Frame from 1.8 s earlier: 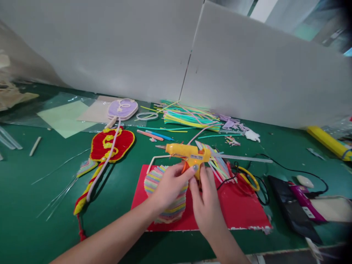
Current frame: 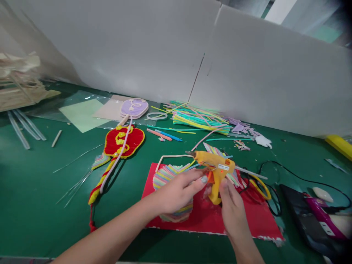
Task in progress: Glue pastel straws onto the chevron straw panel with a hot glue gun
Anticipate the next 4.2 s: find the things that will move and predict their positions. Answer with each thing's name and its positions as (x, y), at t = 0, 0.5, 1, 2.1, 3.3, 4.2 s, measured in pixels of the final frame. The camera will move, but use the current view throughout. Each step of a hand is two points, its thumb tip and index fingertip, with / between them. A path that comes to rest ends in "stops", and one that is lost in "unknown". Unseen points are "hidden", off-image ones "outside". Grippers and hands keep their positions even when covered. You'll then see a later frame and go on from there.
yellow hot glue gun: (217, 166) (205, 169) (192, 171) (195, 175) (216, 182) (246, 155)
left hand: (206, 178)/(210, 189) (165, 202)/(172, 186) (165, 203)/(172, 185) (166, 202)/(172, 185) (165, 202)/(172, 185) (163, 156)/(160, 158)
right hand: (221, 181)/(212, 179) (198, 181)/(210, 175) (193, 185)/(198, 178) (196, 188)/(202, 181) (212, 195)/(223, 189) (246, 160)/(246, 163)

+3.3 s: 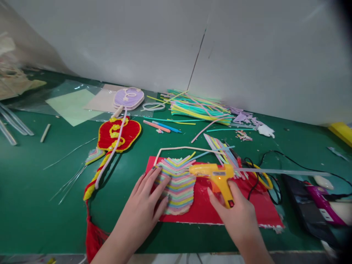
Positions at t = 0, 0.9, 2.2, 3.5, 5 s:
yellow hot glue gun: (217, 175) (246, 146) (244, 151) stops
long pale pink straw: (185, 148) (187, 148) (190, 121) (192, 161) (192, 163)
left hand: (165, 195)/(172, 178) (162, 149)/(158, 151) (155, 123)/(151, 129) (171, 198)/(182, 187) (176, 200)/(176, 173)
right hand: (213, 188)/(224, 181) (248, 151)/(248, 153) (257, 144)/(256, 143) (197, 167)/(195, 171) (190, 164)/(188, 165)

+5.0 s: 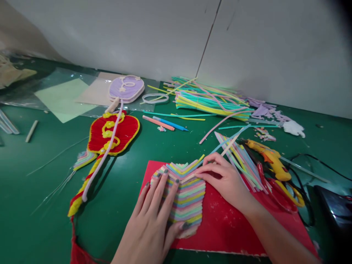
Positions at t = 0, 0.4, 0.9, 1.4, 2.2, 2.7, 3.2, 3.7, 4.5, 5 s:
left hand: (180, 218)/(180, 185) (179, 215)/(176, 182) (178, 212)/(176, 181) (178, 215)/(179, 183) (189, 211)/(192, 182) (183, 211)/(186, 183) (184, 210)/(187, 181) (184, 211)/(187, 182) (161, 192)/(162, 192) (177, 159)/(174, 164)
right hand: (198, 173)/(195, 174) (199, 174)/(194, 174) (198, 174)/(195, 175) (211, 177)/(202, 170) (205, 192)/(197, 173) (205, 192)/(197, 173) (204, 193)/(194, 175) (203, 194)/(194, 174) (219, 180)/(220, 184) (218, 181)/(217, 188)

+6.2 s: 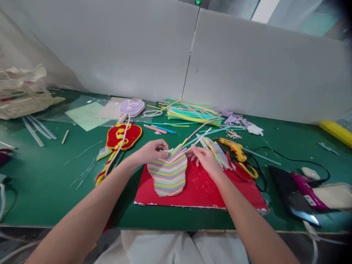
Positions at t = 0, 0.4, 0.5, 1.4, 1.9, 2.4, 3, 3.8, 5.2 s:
pastel chevron straw panel: (168, 173) (172, 173) (173, 171) (173, 171) (173, 173) (175, 172) (175, 172) (175, 172) (173, 178)
long pale pink straw: (187, 150) (190, 150) (192, 149) (193, 150) (195, 150) (196, 149) (195, 149) stops
left hand: (170, 155)/(167, 151) (174, 154)/(171, 150) (174, 154)/(175, 147) (174, 157)/(176, 149) (175, 159)/(177, 150) (177, 164)/(178, 149) (175, 162)/(178, 150) (177, 164)/(178, 159) (178, 156)/(178, 154)
right hand: (193, 145)/(188, 155) (181, 158)/(178, 156) (181, 158)/(180, 158) (187, 152)/(187, 152) (188, 151)/(189, 152) (190, 149)/(192, 153) (191, 148)/(192, 153) (191, 148)/(190, 150) (187, 152)/(186, 153)

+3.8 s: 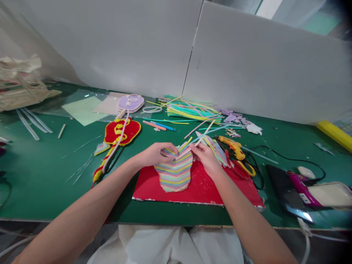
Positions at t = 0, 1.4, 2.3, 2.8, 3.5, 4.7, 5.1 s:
pastel chevron straw panel: (174, 169) (172, 174) (171, 178) (171, 180) (172, 181) (179, 156) (179, 156)
long pale pink straw: (193, 147) (192, 147) (192, 149) (188, 149) (189, 150) (200, 140) (199, 140)
left hand: (176, 160)/(177, 156) (177, 153)/(178, 151) (177, 156)/(178, 156) (177, 159)/(177, 158) (176, 160)/(175, 161) (171, 139)/(172, 140) (172, 140)/(171, 141)
right hand: (190, 145)/(190, 148) (187, 149)/(186, 150) (185, 151)/(186, 153) (184, 151)/(183, 151) (182, 152)/(184, 154) (191, 145)/(190, 145) (191, 146)/(190, 145)

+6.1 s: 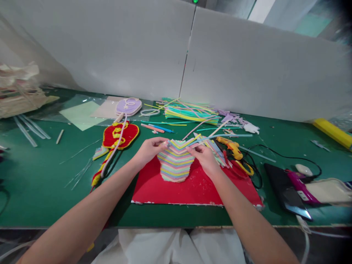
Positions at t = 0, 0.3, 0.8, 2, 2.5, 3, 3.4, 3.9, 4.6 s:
pastel chevron straw panel: (175, 161) (175, 161) (175, 161) (176, 168) (176, 165) (176, 167) (176, 168) (177, 165) (177, 164)
left hand: (171, 145)/(171, 142) (171, 145)/(170, 141) (171, 144)/(169, 143) (175, 151)/(172, 150) (173, 147)/(171, 147) (175, 149)/(174, 149) (175, 151)/(174, 149) (174, 156)/(178, 145) (174, 153)/(177, 143)
right hand: (187, 148)/(187, 149) (186, 149)/(186, 149) (185, 150)/(185, 148) (188, 147)/(186, 147) (186, 148)/(185, 151) (187, 147)/(186, 151) (186, 147)/(187, 152) (189, 146)/(189, 150) (180, 156)/(180, 147)

